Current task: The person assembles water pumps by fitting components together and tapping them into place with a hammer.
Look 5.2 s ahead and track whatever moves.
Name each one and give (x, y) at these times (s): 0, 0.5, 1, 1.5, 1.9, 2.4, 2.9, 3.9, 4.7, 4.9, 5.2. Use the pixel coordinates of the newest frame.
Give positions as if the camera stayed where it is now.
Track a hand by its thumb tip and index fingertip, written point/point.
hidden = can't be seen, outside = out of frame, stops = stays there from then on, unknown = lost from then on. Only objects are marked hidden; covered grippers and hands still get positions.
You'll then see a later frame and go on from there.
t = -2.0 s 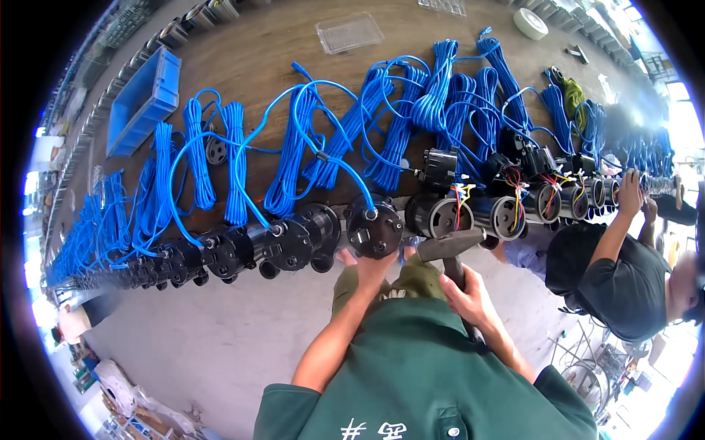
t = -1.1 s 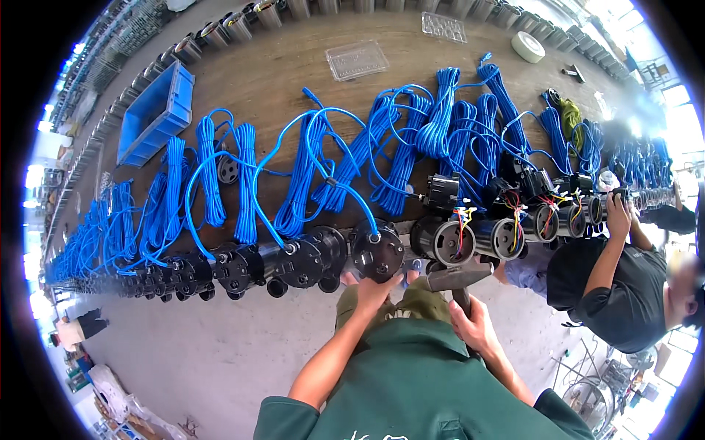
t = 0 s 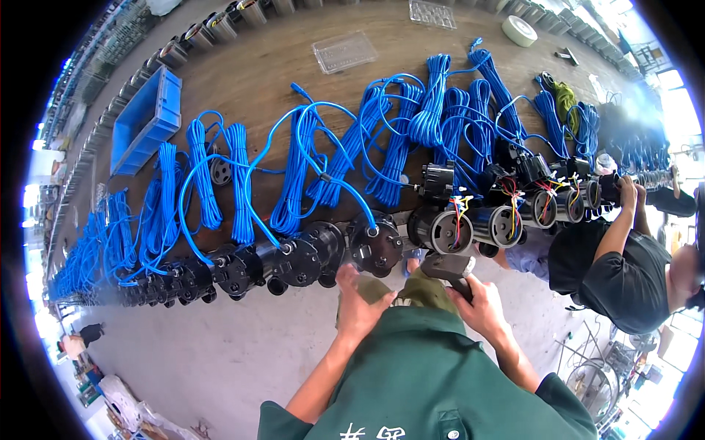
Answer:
steel hammer with dark handle: (449, 271) (460, 263) (519, 245) (502, 223) stops
black pump cap with blue cable: (437, 181) (437, 181) (437, 181) (421, 170) (473, 197) (475, 198) (470, 199) (462, 208) (463, 213) (462, 210) (458, 223)
left hand: (391, 292)/(349, 264) (367, 300)/(351, 288) (438, 284)/(439, 275) (414, 173)/(398, 171) (462, 203)/(468, 179) (471, 220)/(451, 178) (470, 224)/(455, 208) (456, 232)/(426, 200) (457, 235)/(439, 213) (459, 235)/(437, 213) (464, 243)/(421, 217)
right hand: (449, 290)/(459, 287) (455, 287)/(463, 285) (518, 258)/(534, 249) (519, 233)/(526, 211) (487, 153)/(459, 173) (459, 164)/(455, 172) (460, 159)/(456, 167) (464, 163)/(462, 171) (462, 169)/(459, 174) (461, 166)/(457, 172) (460, 178)/(455, 183)

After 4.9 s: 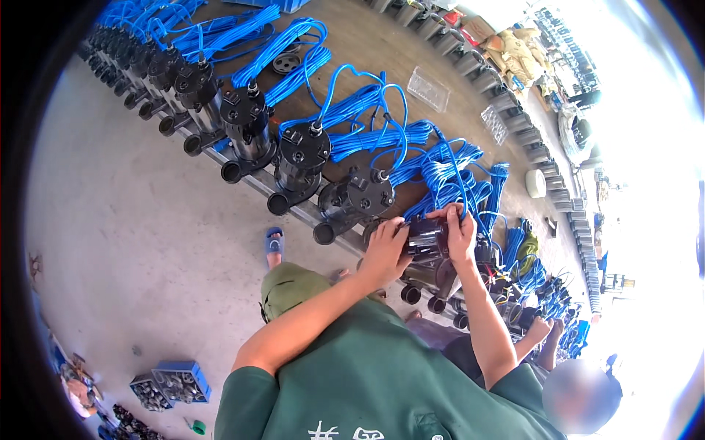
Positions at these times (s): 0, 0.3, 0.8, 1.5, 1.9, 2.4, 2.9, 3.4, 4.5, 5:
steel hammer with dark handle: (446, 277) (446, 277) (446, 277) (446, 277) (451, 280) (435, 283) (428, 306) (412, 286) (485, 277) (458, 295)
black pump cap with blue cable: (426, 239) (418, 243) (409, 237) (405, 240) (409, 245) (411, 243) (413, 243) (414, 245) (415, 250) (413, 251)
left hand: (407, 258)/(407, 226) (407, 266)/(396, 218) (396, 225)/(402, 206) (405, 239)/(406, 221) (406, 246)/(408, 226) (406, 247)/(410, 224) (405, 249)/(411, 227) (407, 251)/(412, 227) (412, 276)/(419, 228) (409, 275)/(414, 227)
right hand: (450, 207)/(442, 211) (446, 212)/(438, 214) (416, 217)/(421, 215) (454, 151)/(439, 168) (473, 277)/(479, 265) (457, 309)/(470, 304) (437, 316)/(444, 317) (434, 307)/(440, 304) (465, 299)/(462, 299) (448, 300)/(449, 299)

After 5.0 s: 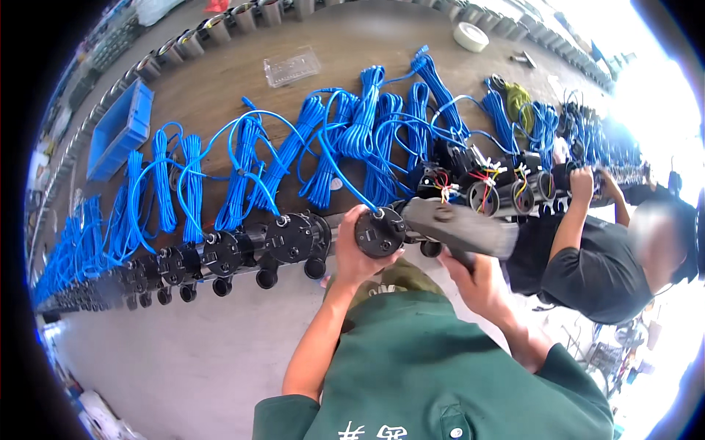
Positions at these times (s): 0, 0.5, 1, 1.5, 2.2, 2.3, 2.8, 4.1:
steel hammer with dark handle: (458, 232) (474, 271) (455, 257) (466, 236) (444, 239) (419, 251) (447, 251) (526, 196)
black pump cap with blue cable: (379, 232) (365, 242) (363, 246) (359, 235) (361, 237) (359, 238) (359, 237) (359, 222)
black pump cap with blue cable: (434, 181) (434, 181) (434, 181) (434, 181) (434, 181) (434, 181) (434, 181) (412, 175)
left hand: (398, 250)/(365, 209) (383, 272)/(367, 259) (380, 264)/(371, 248) (387, 259)/(372, 248) (382, 260)/(366, 244) (379, 260)/(364, 247) (378, 265)/(366, 257) (400, 171)/(397, 162)
right hand: (439, 260)/(445, 253) (454, 281)/(453, 267) (448, 279)/(455, 289) (453, 265)/(457, 272) (427, 269)/(431, 278) (422, 275)/(427, 281) (436, 282)/(443, 284) (515, 217)/(527, 204)

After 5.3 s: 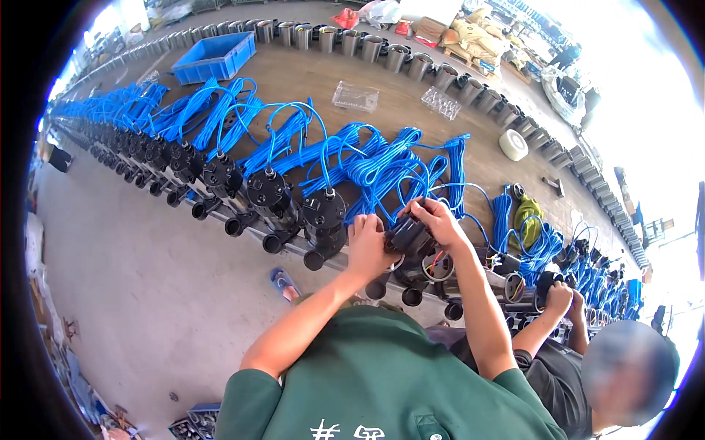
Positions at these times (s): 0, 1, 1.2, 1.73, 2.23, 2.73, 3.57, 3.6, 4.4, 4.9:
steel hammer with dark handle: (487, 280) (487, 280) (487, 280) (487, 280) (487, 280) (487, 280) (487, 280) (487, 280) (497, 293) (446, 271)
black pump cap with blue cable: (409, 235) (407, 245) (396, 252) (398, 250) (388, 248) stops
left hand: (398, 254)/(388, 237) (389, 278)/(388, 252) (370, 270)/(368, 252) (375, 262)/(364, 262) (362, 258)/(361, 251) (388, 249)/(379, 233) (387, 246)/(387, 231) stops
right hand: (413, 204)/(407, 211) (419, 215)/(414, 219) (411, 223)/(408, 225) (402, 227)/(403, 224) (386, 229)/(389, 225) (442, 262)/(435, 266) (373, 294)/(378, 297) (378, 295)/(383, 297) (477, 314)/(475, 323) (431, 302)/(429, 312)

